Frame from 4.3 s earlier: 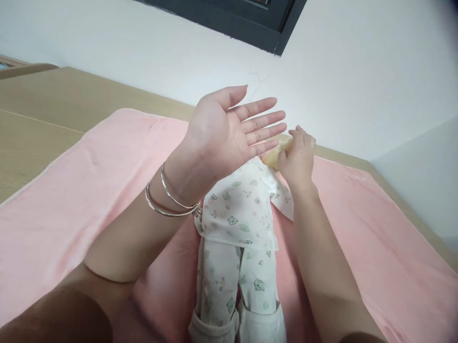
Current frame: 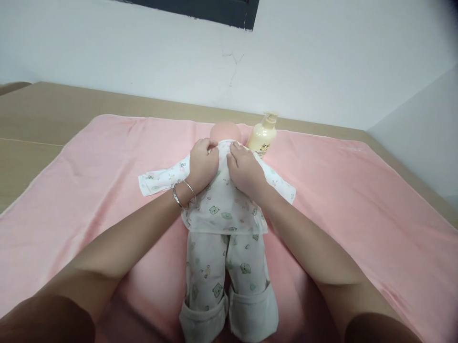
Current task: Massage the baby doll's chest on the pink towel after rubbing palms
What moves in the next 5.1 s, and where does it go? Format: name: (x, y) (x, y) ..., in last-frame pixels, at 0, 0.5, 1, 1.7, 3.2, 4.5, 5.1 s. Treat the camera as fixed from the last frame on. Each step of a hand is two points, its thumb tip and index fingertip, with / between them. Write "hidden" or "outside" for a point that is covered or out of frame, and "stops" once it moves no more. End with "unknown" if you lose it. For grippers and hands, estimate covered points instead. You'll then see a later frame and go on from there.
left hand: (213, 149)/(218, 149) (214, 151)/(221, 149) (215, 152)/(220, 148) (216, 153)/(219, 154) (223, 164)/(221, 169) (224, 163)/(220, 165) (221, 163)/(219, 169)
right hand: (228, 155)/(227, 146) (225, 159)/(234, 149) (226, 159)/(232, 149) (225, 158)/(229, 160) (232, 158)/(231, 155) (233, 158)/(230, 163) (229, 161)/(230, 153)

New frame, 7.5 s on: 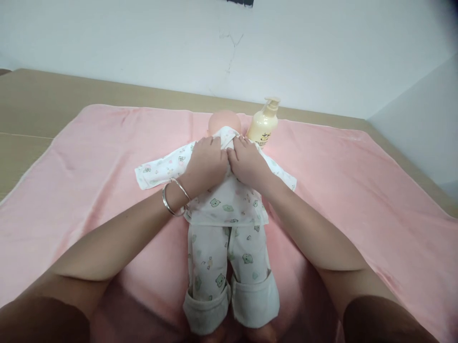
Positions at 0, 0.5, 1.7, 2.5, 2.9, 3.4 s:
left hand: (221, 150)/(220, 152) (220, 156)/(220, 162) (212, 137)/(218, 130) (211, 123)/(217, 122) (204, 99)/(199, 92) (228, 81)/(248, 93)
right hand: (230, 151)/(230, 143) (230, 150)/(226, 144) (222, 153)/(217, 142) (219, 154)/(217, 137) (235, 143)/(230, 125) (262, 127)/(263, 94)

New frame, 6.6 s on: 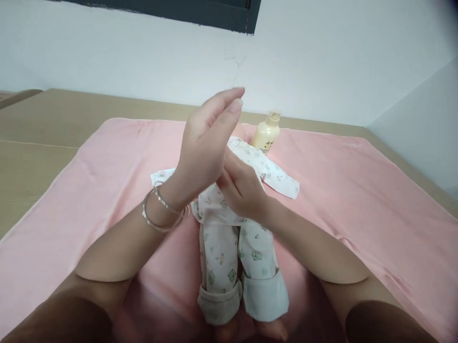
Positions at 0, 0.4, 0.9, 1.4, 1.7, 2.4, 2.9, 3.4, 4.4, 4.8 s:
left hand: (234, 105)/(246, 95) (229, 149)/(232, 153) (222, 159)/(222, 157) (229, 159)/(224, 163) (223, 150)/(220, 156) (230, 161)/(227, 165) (231, 163)/(229, 165) (227, 153)/(224, 155) (227, 153)/(225, 161) (229, 159)/(228, 165)
right hand: (216, 170)/(203, 145) (233, 163)/(235, 149) (231, 159)/(230, 144) (236, 159)/(238, 149) (237, 163)/(235, 153) (238, 156)/(234, 154) (239, 156)/(234, 158) (237, 156)/(237, 149) (238, 155)/(237, 157) (239, 153)/(237, 152)

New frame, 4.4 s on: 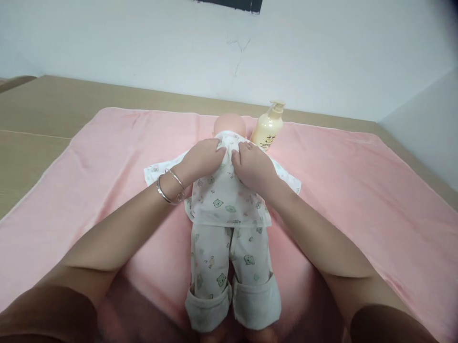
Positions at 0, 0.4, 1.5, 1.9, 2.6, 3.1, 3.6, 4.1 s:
left hand: (223, 148)/(221, 157) (225, 155)/(224, 161) (225, 152)/(223, 156) (224, 148)/(220, 153) (228, 160)/(227, 164) (230, 164)/(230, 159) (226, 154)/(226, 157) (221, 146)/(219, 153)
right hand: (235, 151)/(234, 153) (236, 148)/(235, 147) (235, 149)/(234, 144) (234, 149)/(234, 143) (234, 150)/(235, 145) (238, 148)/(234, 145) (234, 150)/(239, 140) (227, 153)/(231, 140)

